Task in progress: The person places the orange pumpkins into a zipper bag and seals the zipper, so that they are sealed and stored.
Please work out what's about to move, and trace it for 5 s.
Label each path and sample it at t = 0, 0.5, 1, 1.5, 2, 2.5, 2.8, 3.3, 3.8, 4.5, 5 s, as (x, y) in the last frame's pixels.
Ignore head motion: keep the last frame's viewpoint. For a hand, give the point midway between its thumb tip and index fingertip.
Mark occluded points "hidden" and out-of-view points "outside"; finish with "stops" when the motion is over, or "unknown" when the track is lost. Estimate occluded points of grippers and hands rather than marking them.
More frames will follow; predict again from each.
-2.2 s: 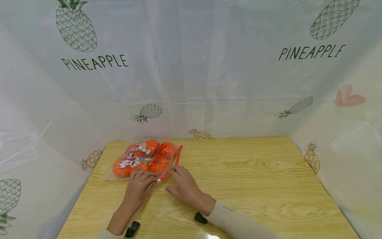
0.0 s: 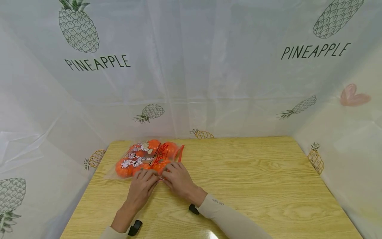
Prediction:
right hand: (161, 181) (165, 178) (165, 179) (165, 177) (170, 171) (174, 167) (175, 168) (176, 167) (179, 164) (184, 159) (188, 153)

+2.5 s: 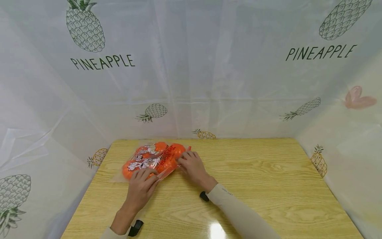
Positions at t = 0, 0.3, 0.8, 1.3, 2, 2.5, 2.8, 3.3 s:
right hand: (176, 167) (178, 168) (178, 167) (181, 164) (186, 159) (190, 153) (192, 152) unknown

